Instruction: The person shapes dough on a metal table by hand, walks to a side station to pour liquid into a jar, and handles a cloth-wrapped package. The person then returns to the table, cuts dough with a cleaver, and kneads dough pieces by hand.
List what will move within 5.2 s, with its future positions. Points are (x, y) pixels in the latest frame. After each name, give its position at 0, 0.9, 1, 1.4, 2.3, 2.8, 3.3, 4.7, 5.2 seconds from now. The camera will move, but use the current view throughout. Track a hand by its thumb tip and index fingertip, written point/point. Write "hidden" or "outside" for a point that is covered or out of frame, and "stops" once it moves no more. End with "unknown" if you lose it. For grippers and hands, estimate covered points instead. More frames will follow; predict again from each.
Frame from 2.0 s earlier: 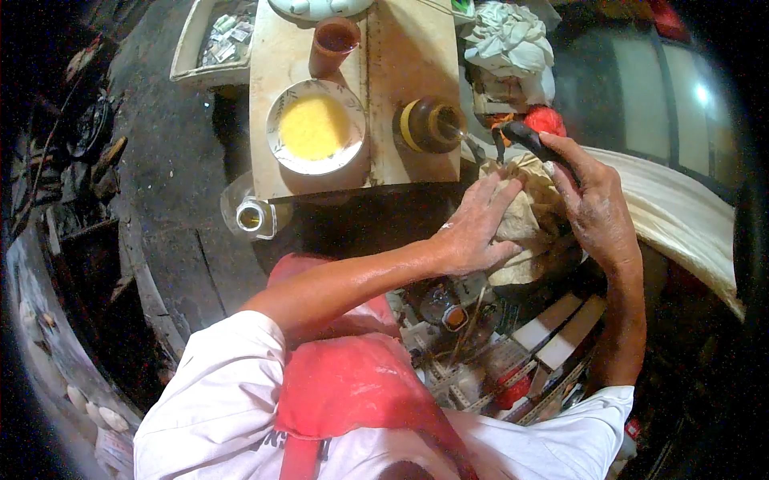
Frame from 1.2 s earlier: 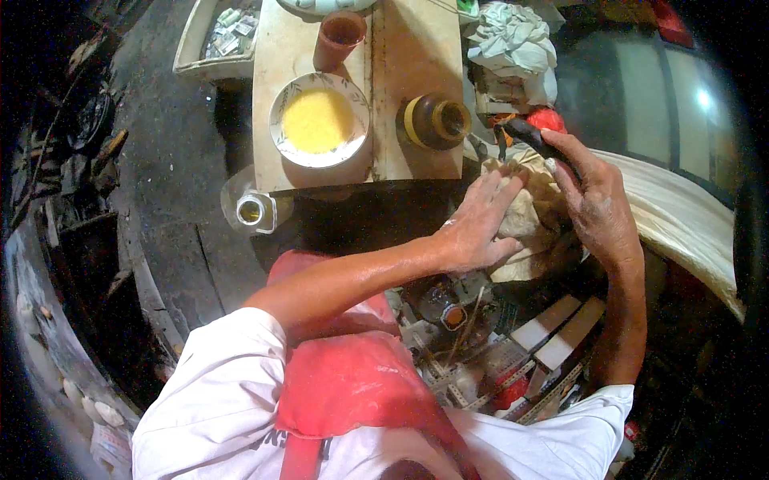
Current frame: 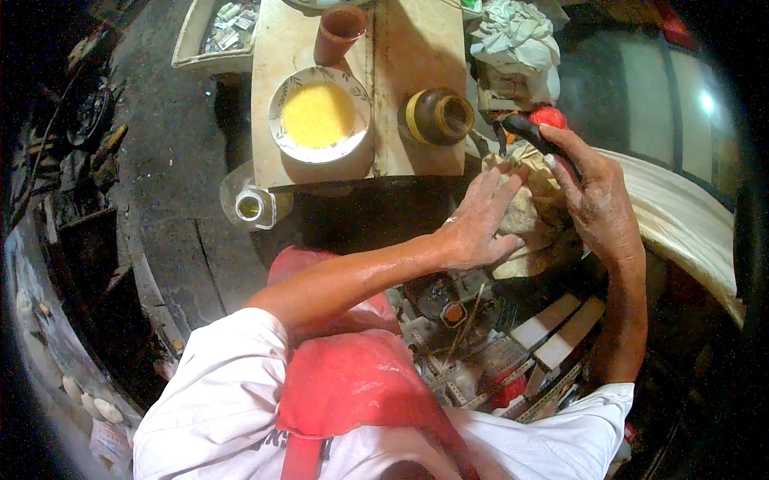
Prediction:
metal kettle covered with a beige cloth: (531, 212) (531, 212) (531, 211) (531, 209) (446, 252) hidden hidden hidden hidden
right hand: (554, 161)/(548, 131) (554, 162)/(547, 131) (555, 160)/(547, 130) (557, 160)/(550, 131) (469, 265)/(474, 255) (393, 198)/(393, 193) (363, 230)/(363, 227) unknown

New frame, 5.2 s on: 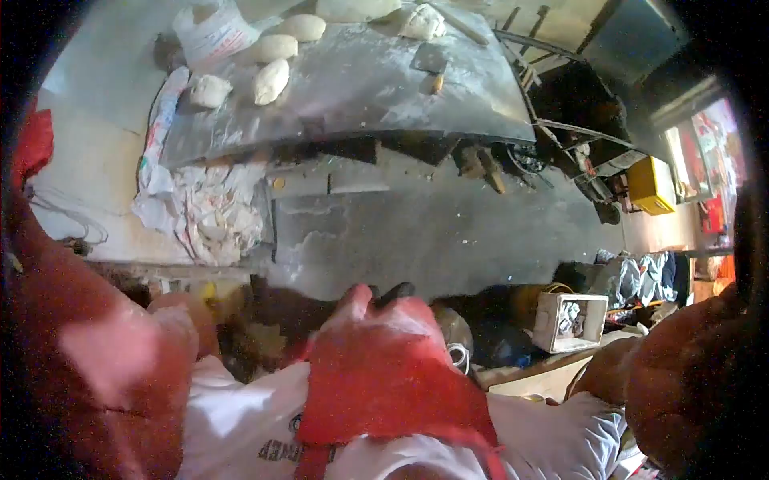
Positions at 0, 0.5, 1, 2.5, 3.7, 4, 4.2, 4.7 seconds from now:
small narrow dough piece: (270, 82) (270, 82) (270, 82) (280, 94) (258, 40) (236, 66) stops
medium lump of dough: (210, 91) (210, 91) (210, 91) (210, 91) (210, 91) (216, 95) (218, 99) (299, 71)

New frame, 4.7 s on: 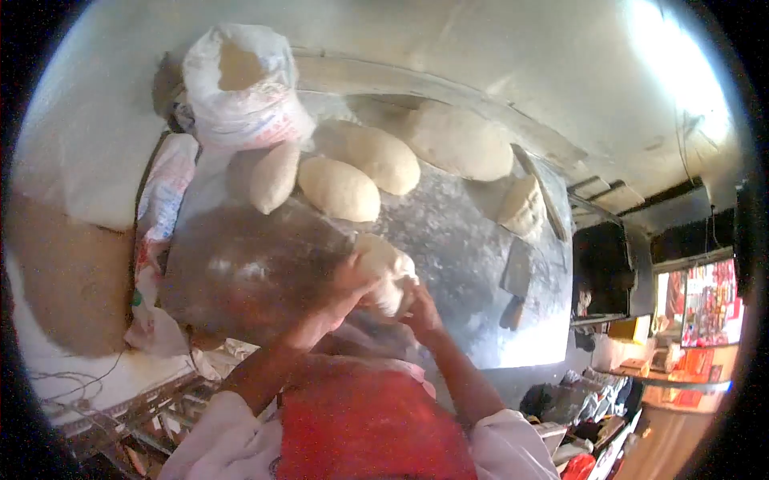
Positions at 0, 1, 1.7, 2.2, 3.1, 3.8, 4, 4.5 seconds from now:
medium lump of dough: (383, 275) (430, 253) (446, 286) (439, 240) (439, 245) (437, 238) (445, 243) (438, 230)
left hand: (378, 280)/(362, 251) (445, 247)/(441, 240) (454, 286)/(455, 265) (443, 195)/(440, 195) (450, 215)/(443, 214) (450, 214)/(442, 208) (461, 217)/(447, 213) (460, 227)/(456, 207)
right hand: (408, 291)/(402, 279) (453, 242)/(454, 237) (449, 291)/(458, 266) (438, 224)/(449, 200) (446, 227)/(454, 206) (442, 225)/(452, 205) (446, 250)/(462, 214) (454, 232)/(458, 216)

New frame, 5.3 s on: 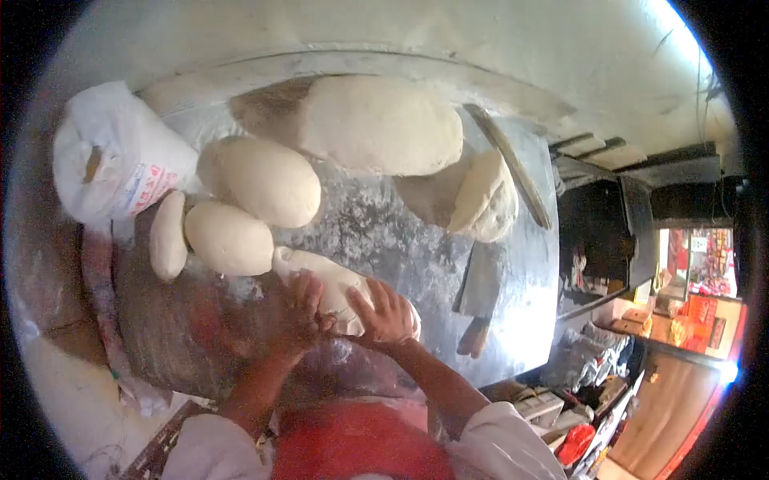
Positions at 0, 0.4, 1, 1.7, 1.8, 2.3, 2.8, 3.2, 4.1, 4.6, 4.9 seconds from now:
medium lump of dough: (345, 294) (360, 323) (354, 314) (344, 334) (349, 318) (337, 342) (355, 279) (368, 331) (361, 310) (367, 252) (350, 293)
left hand: (333, 313)/(317, 283) (364, 286)/(341, 249) (367, 260)/(362, 244) (371, 328)/(361, 306) (372, 299)/(365, 276) (364, 325)/(360, 319) (352, 245)/(354, 228) (367, 330)/(362, 301) (374, 318)/(366, 296) (381, 220)/(375, 200) (382, 306)/(369, 280)
right hand: (361, 320)/(351, 287) (373, 315)/(378, 302) (352, 244)/(372, 222) (363, 329)/(368, 297) (365, 300)/(373, 268) (362, 355)/(377, 315) (361, 251)/(368, 221) (360, 344)/(368, 308) (368, 329)/(377, 294) (368, 238)/(383, 198) (375, 319)/(379, 277)

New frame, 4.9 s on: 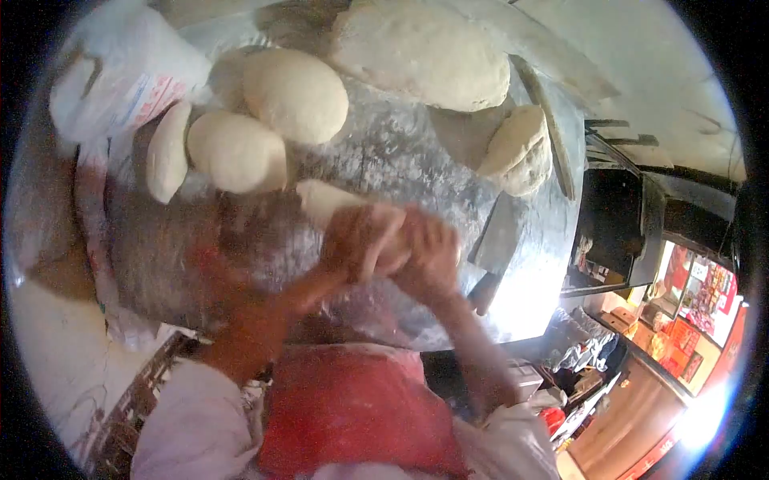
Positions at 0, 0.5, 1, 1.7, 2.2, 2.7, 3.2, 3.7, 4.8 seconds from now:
medium lump of dough: (367, 222) (391, 159) (347, 198) (395, 241) (380, 219) (361, 263) (380, 184) (367, 242) (385, 183)
left hand: (401, 242)/(391, 210) (435, 162)/(432, 133) (336, 215)/(323, 173) (421, 193)/(407, 135) (413, 176)/(416, 151) (383, 269)/(385, 242) (388, 144)/(382, 135) (377, 265)/(371, 232) (390, 146)/(394, 126)
right hand: (389, 256)/(401, 209) (420, 161)/(434, 140) (374, 236)/(379, 199) (414, 258)/(405, 241) (413, 159)/(432, 150) (375, 279)/(404, 241) (381, 155)/(401, 117) (371, 269)/(378, 240) (383, 179)/(402, 146)

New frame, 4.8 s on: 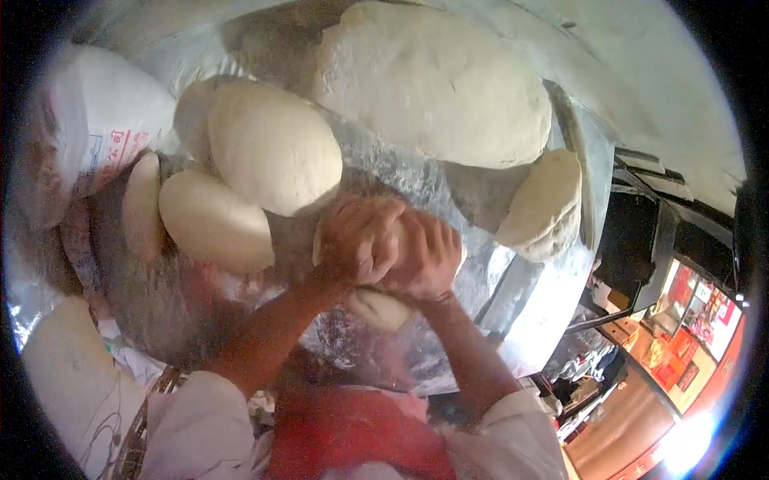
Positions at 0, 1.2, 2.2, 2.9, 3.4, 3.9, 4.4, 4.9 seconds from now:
medium lump of dough: (387, 270) (375, 303) (340, 301) (389, 332) (390, 303) (371, 356) (385, 282) (379, 348)
left hand: (394, 232)/(399, 203) (428, 286)/(416, 247) (322, 314)/(310, 276) (414, 338)/(418, 282) (397, 220)/(394, 202) (359, 334)/(364, 301) (412, 245)/(420, 219) (371, 356)/(372, 325)
right hand: (385, 255)/(408, 212) (389, 322)/(429, 267) (341, 334)/(375, 290) (389, 333)/(386, 298) (413, 245)/(436, 219) (376, 379)/(410, 349) (407, 251)/(436, 228) (363, 350)/(377, 330)

